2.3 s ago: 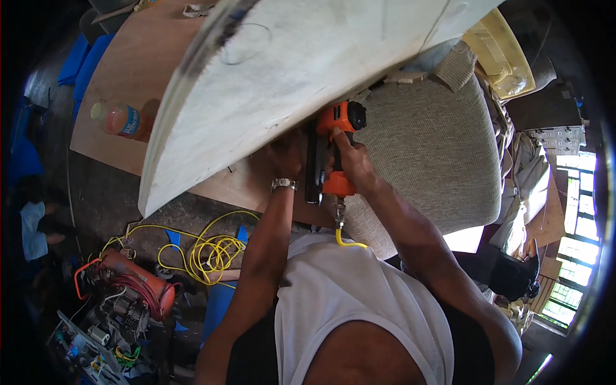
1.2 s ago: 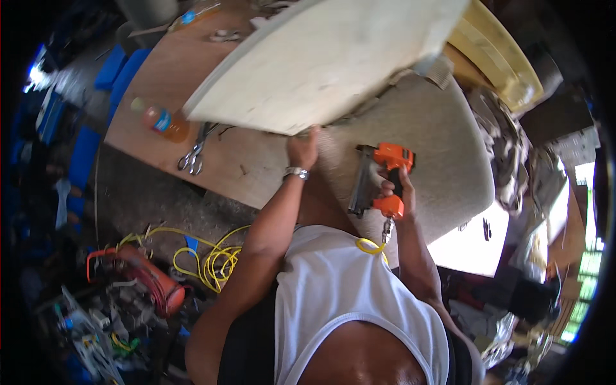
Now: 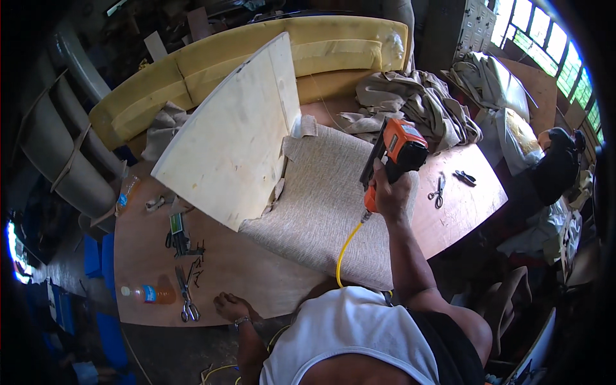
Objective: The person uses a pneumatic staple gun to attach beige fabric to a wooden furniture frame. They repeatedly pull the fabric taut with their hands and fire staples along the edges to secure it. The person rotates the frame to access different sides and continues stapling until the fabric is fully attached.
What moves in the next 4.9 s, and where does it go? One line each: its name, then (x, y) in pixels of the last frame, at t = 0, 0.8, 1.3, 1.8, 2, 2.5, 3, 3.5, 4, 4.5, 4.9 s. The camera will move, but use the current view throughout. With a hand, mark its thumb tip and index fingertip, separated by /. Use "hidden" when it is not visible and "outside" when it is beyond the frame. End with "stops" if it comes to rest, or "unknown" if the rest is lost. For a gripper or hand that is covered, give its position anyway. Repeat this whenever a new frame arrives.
orange pneumatic staple gun: (393, 159) (300, 208) (287, 221) (282, 223) (277, 231) (283, 233) (273, 233) (400, 244) (443, 231) (428, 218) (427, 221)
wooden chair frame with beige fabric: (294, 173) (294, 173) (283, 181) (277, 181) (276, 181) (283, 180) (285, 179) (305, 183) stops
left hand: (231, 295)/(222, 294) (193, 145)/(164, 157) (172, 264)/(159, 270) (176, 275)/(165, 281) (178, 277)/(167, 282) (177, 258)/(164, 264) (175, 247)/(161, 256) (207, 129)/(186, 136) (405, 266)/(436, 211) (514, 219)/(517, 188) (513, 184)/(497, 157)
right hand: (375, 164)/(377, 164) (305, 187)/(299, 205) (282, 206)/(287, 221) (280, 210)/(287, 224) (274, 216)/(283, 230) (284, 215)/(286, 233) (270, 220)/(277, 235) (410, 242)/(404, 253) (438, 246)/(438, 246) (426, 226)/(427, 221) (420, 222)/(421, 216)

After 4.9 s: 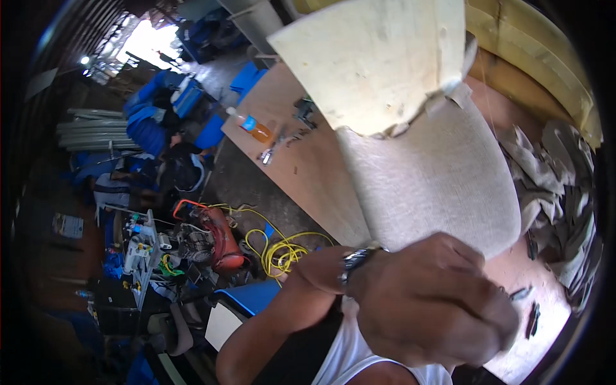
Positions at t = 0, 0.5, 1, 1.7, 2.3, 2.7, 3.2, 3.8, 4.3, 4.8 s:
wooden chair frame with beige fabric: (414, 140) (414, 140) (394, 153) (385, 154) (414, 144) (403, 147) (398, 149) (412, 142) (414, 142) (409, 136)
left hand: outside/(482, 358) (311, 220)/(315, 180) (366, 238)/(356, 226) (297, 164)/(298, 155) (378, 195)/(380, 170) (398, 205)/(399, 182) (332, 237)/(341, 211) (407, 186)/(415, 168) (417, 182)/(425, 164) (413, 188)/(421, 172)
right hand: (468, 292)/(477, 289) (516, 192)/(519, 188) (499, 187)/(513, 185) (389, 253)/(400, 255) (408, 221)/(410, 232) (425, 206)/(444, 204) (462, 193)/(488, 187) (441, 188)/(470, 183) (438, 147)/(442, 148) (431, 154)/(434, 155)

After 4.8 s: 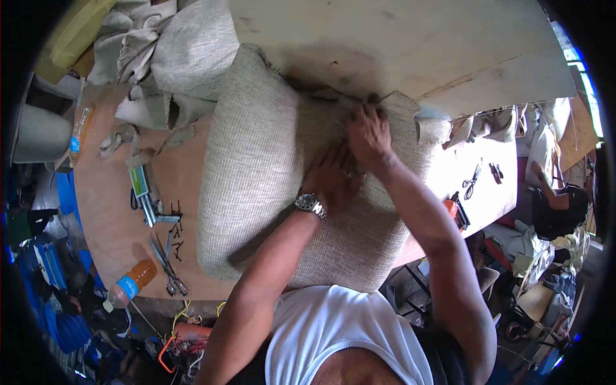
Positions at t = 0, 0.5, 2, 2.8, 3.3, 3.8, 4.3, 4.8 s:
orange pneumatic staple gun: (455, 211) (455, 211) (455, 211) (446, 216) (479, 211) (380, 89) (361, 87) (352, 91)
wooden chair frame with beige fabric: (318, 120) (326, 118) (328, 125) (335, 128) (345, 130) (327, 131) (324, 130) (329, 131)
left hand: (358, 176)/(350, 149) (362, 175)/(354, 145) (336, 142)/(341, 112) (341, 130)/(333, 104) (363, 127)/(346, 104) (372, 126)/(354, 97) (370, 125)/(350, 94) (374, 137)/(352, 118)
right hand: (352, 123)/(352, 120) (356, 115)/(359, 113) (342, 124)/(344, 116) (436, 233)/(449, 220) (472, 226)/(478, 219) (378, 112)/(385, 95) (361, 105)/(364, 83) (362, 108)/(362, 85)

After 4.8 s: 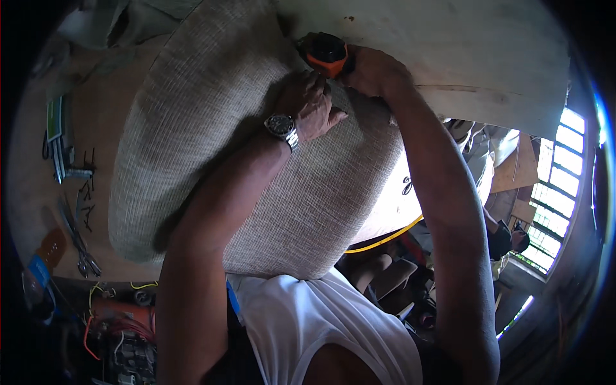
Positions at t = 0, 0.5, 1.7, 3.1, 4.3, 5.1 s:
orange pneumatic staple gun: (332, 58) (341, 58) (350, 51) (351, 43) (358, 33) (336, 42)
wooden chair frame with beige fabric: (294, 91) (289, 87) (285, 80) stops
left hand: (344, 112)/(324, 85) (352, 118)/(333, 85) (343, 112)/(326, 76) stops
right hand: (342, 78)/(348, 55) (350, 77)/(355, 53) (344, 68)/(355, 57) (337, 60)/(352, 55) (339, 52)/(355, 46) (329, 57)/(344, 49)

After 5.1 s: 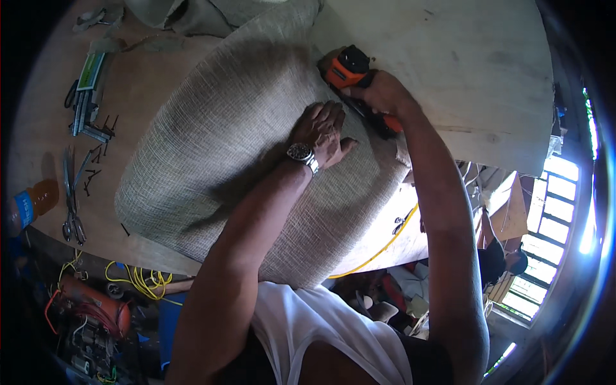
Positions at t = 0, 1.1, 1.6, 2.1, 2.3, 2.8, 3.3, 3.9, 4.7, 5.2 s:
orange pneumatic staple gun: (356, 82) (431, 133) (382, 220) (393, 209) (388, 213) (418, 255) (415, 253) (427, 271) (432, 288) (433, 278)
wooden chair frame with beige fabric: (303, 106) (315, 110) (325, 123) stops
strip of metal staples: hidden hidden hidden hidden hidden (355, 223) (402, 276) (435, 316) (455, 309) hidden
left hand: (355, 139)/(342, 108) (347, 140)/(337, 110) (248, 140)/(247, 118) (98, 152)/(97, 145) (89, 152)/(88, 140) (364, 233)/(366, 206) (392, 257)/(381, 241) (434, 317)/(449, 311) (461, 308)/(468, 298) (392, 312)/(391, 285)
right hand: (348, 94)/(360, 90) (417, 158)/(420, 145) (379, 237)/(381, 222) (380, 225)/(386, 219) (375, 227)/(384, 216) (425, 258)/(409, 252) (428, 255)/(417, 247) (437, 270)/(436, 269) (437, 300)/(433, 283) (437, 279)/(435, 261)

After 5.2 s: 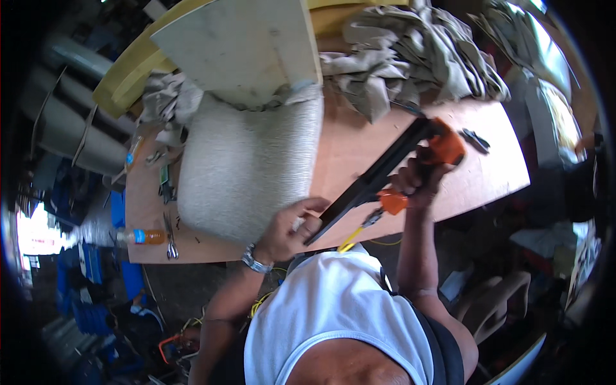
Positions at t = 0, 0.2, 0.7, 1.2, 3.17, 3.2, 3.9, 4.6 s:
orange pneumatic staple gun: (409, 166) (408, 145) (276, 136) (265, 92) (260, 99) (259, 99) (273, 96) (282, 105)
left hand: (320, 217)/(323, 194) (318, 208)/(314, 179) (279, 160)/(288, 164) (291, 126)/(284, 116) (292, 133)/(285, 122) (293, 134)/(286, 123) (303, 129)/(297, 118) (300, 131)/(294, 120)
right hand: (452, 170)/(414, 148) (449, 153)/(409, 130) (246, 149)/(262, 159) (252, 101)/(277, 96) (253, 110)/(270, 99) (252, 108)/(271, 98) (269, 106)/(282, 93) (285, 110)/(290, 99)

